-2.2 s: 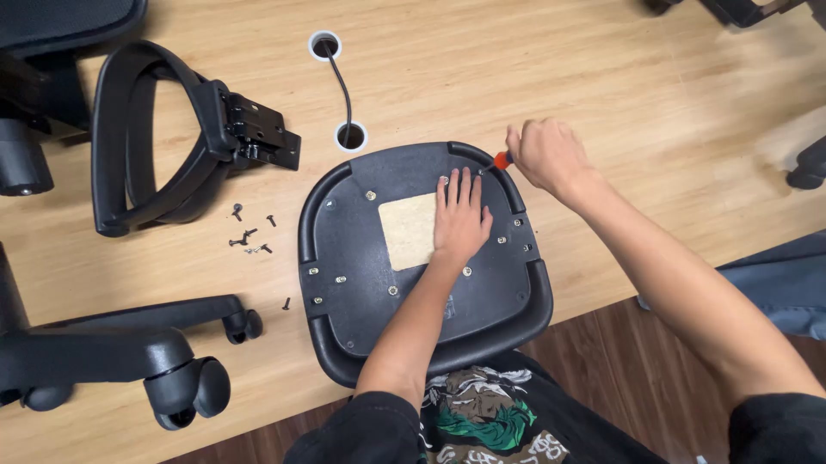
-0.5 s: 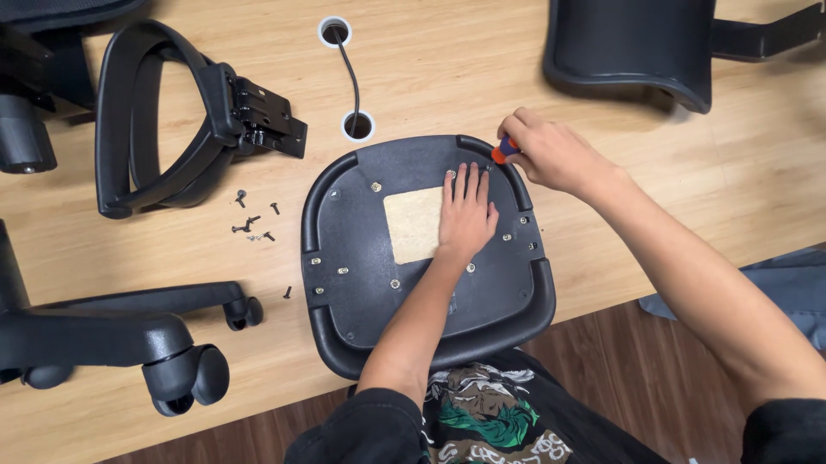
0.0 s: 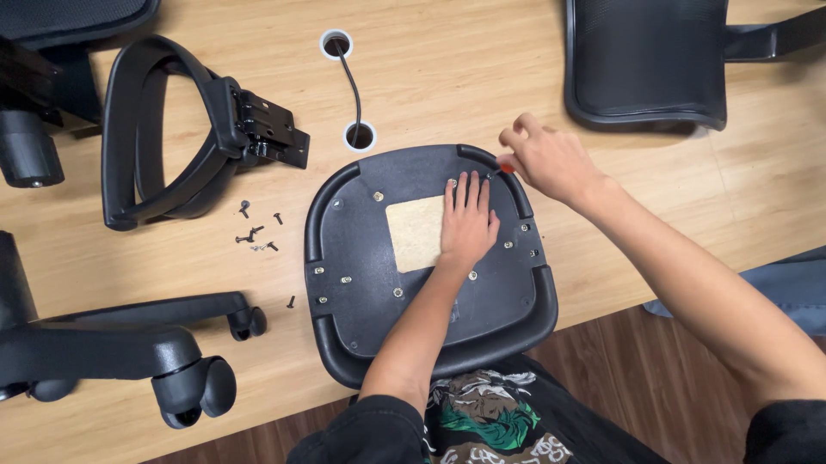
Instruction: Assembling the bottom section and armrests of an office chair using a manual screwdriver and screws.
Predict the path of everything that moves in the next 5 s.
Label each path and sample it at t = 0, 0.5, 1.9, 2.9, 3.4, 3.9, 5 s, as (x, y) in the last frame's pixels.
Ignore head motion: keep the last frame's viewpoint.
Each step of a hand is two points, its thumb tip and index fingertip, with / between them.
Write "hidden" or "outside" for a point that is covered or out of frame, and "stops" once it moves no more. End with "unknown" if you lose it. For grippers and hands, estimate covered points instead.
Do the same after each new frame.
orange and blue screwdriver: (507, 166) (506, 166) (513, 165) (341, 196) (331, 218) (370, 207) (535, 264)
small silver screw: hidden hidden hidden hidden hidden (311, 201) (459, 224)
left hand: (492, 214)/(482, 181) (492, 214)/(482, 181) (493, 214)/(485, 181) (288, 230)/(280, 213) (273, 242)/(271, 232) (307, 199)/(313, 191) (455, 226)/(458, 215)
right hand: (499, 161)/(509, 142) (503, 161)/(523, 150) (511, 151)/(540, 155) (358, 198)/(355, 182) (344, 218)/(346, 209) (389, 211)/(389, 199) (555, 275)/(550, 259)

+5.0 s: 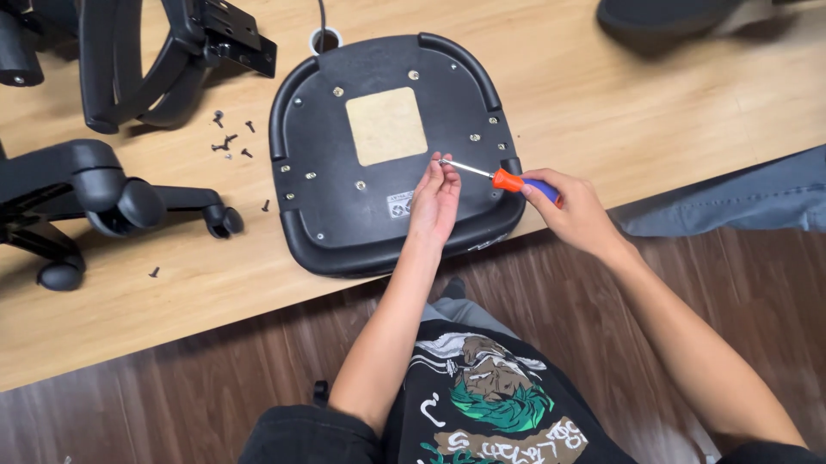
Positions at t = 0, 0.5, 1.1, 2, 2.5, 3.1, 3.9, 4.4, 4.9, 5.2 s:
orange and blue screwdriver: (506, 182) (518, 185) (528, 187) (505, 192) (504, 194) (503, 200) stops
small silver screw: (441, 161) (458, 171) (477, 190) (484, 199) (484, 206) stops
left hand: (436, 162)/(441, 154) (449, 167)/(458, 160) (476, 182)/(483, 184) (476, 196)/(491, 184) (467, 198)/(454, 158) (466, 193)/(454, 154) stops
right hand: (524, 189)/(522, 178) (536, 203)/(537, 176) (546, 197)/(551, 174) (510, 203)/(514, 181) (514, 197)/(519, 175) (502, 190)/(513, 173) (503, 206)/(504, 171) (499, 178)/(518, 179) (495, 190)/(519, 177) (518, 197)/(505, 170)

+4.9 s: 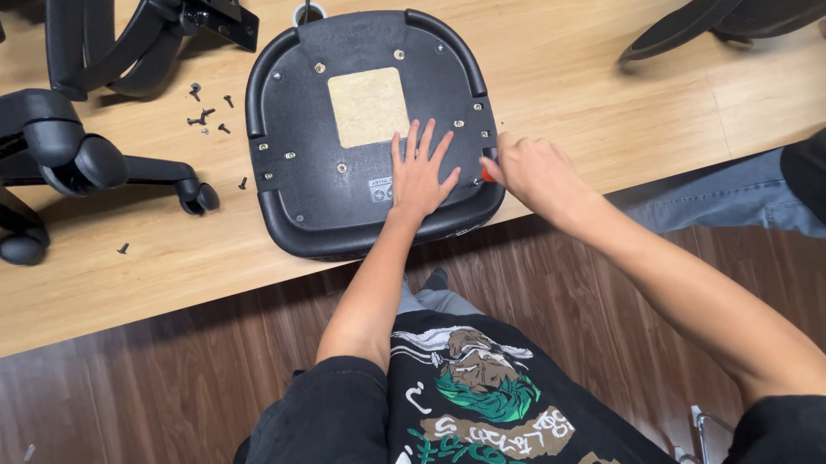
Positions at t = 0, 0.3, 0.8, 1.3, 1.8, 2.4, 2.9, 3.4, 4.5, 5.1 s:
right hand: (488, 166)/(513, 154) (511, 173)/(498, 144) (500, 171)/(508, 141) (497, 170)/(522, 153) (481, 161)/(508, 148) (476, 168)/(503, 155) (481, 184)/(488, 173) (503, 183)/(497, 168) (496, 161)/(515, 138) (494, 161)/(511, 145)

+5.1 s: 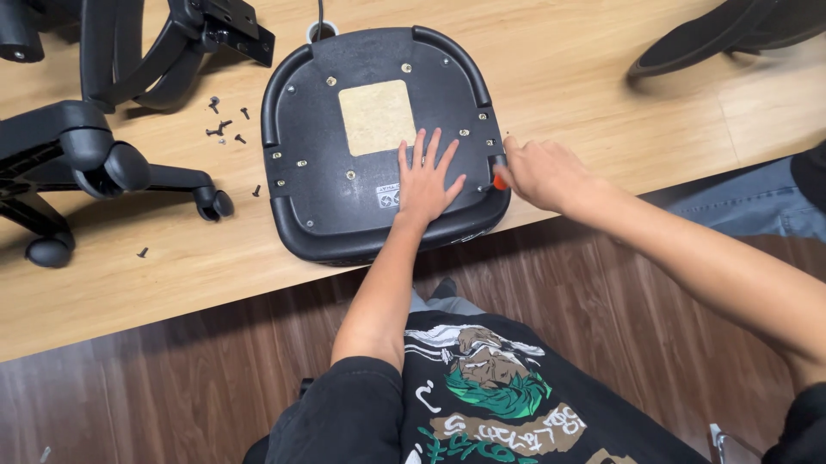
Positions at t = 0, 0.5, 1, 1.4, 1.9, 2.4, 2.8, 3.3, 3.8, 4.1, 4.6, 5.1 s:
orange and blue screwdriver: (499, 180) (498, 180) (495, 180) (497, 181) (498, 187) (502, 184) (505, 191) (504, 183) (508, 185) (501, 187) (514, 185) (386, 152)
right hand: (500, 167)/(517, 152) (497, 155)/(521, 167) (487, 179)/(513, 179) (521, 178)/(506, 166) (490, 183)/(512, 165) (500, 183)/(535, 179) (515, 196)/(523, 190) (523, 184)/(510, 170) (503, 171)/(532, 178) (508, 192)/(515, 178) (506, 185)/(540, 180) (396, 163)/(410, 146)

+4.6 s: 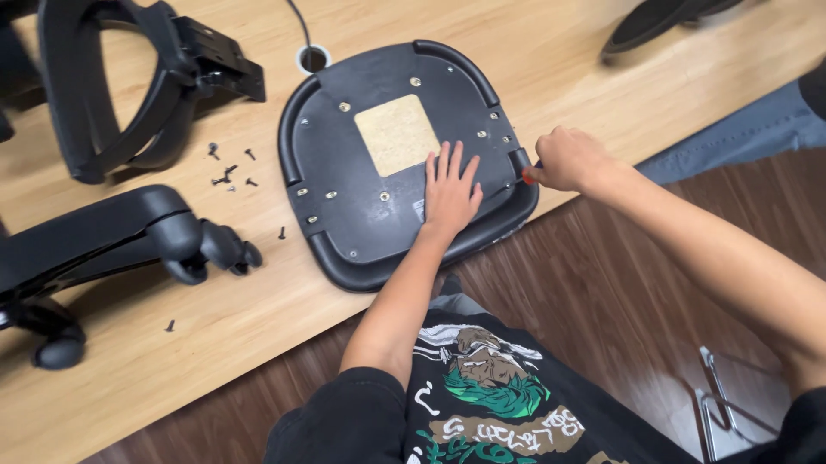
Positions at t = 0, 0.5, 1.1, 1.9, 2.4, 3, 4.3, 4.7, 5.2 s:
orange and blue screwdriver: (530, 177) (409, 164) (342, 171) (367, 158) (388, 189) (408, 204) (372, 234) (375, 225) (373, 221)
small silver screw: (231, 188) hidden hidden (308, 165) (320, 202) (336, 222) (358, 257) hidden hidden
left hand: (476, 187)/(474, 157) (374, 166)/(379, 157) (273, 169)/(263, 160) (306, 172)/(305, 168) (332, 197)/(329, 195) (348, 213)/(344, 203) (371, 232)/(372, 218) (381, 237)/(377, 227) (374, 229)/(369, 217)
right hand: (523, 178)/(553, 168) (423, 174)/(430, 155) (354, 174)/(358, 163) (382, 162)/(385, 146) (403, 195)/(405, 179) (421, 202)/(428, 200) (391, 236)/(361, 222) (367, 225)/(370, 207) (368, 210)/(372, 198)

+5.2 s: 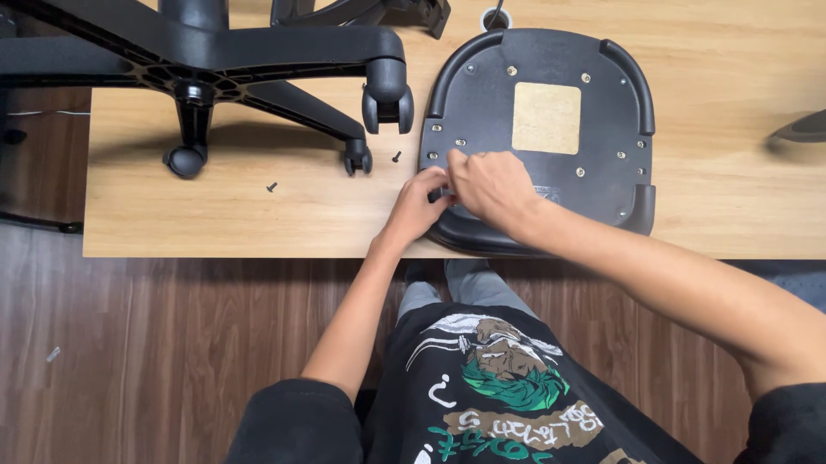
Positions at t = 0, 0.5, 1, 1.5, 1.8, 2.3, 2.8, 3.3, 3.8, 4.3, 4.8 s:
left hand: (453, 199)/(454, 185) (454, 197)/(457, 178) (469, 206)/(473, 179) (458, 203)/(467, 164) (439, 197)/(417, 170) (442, 189)/(418, 167) stops
right hand: (460, 176)/(468, 167) (478, 190)/(459, 173) (470, 193)/(480, 179) (481, 185)/(476, 168) (467, 185)/(502, 180) (463, 198)/(490, 189) (466, 192)/(479, 178) (476, 195)/(463, 185) (474, 197)/(453, 171) (457, 193)/(488, 181) (470, 190)/(469, 176)

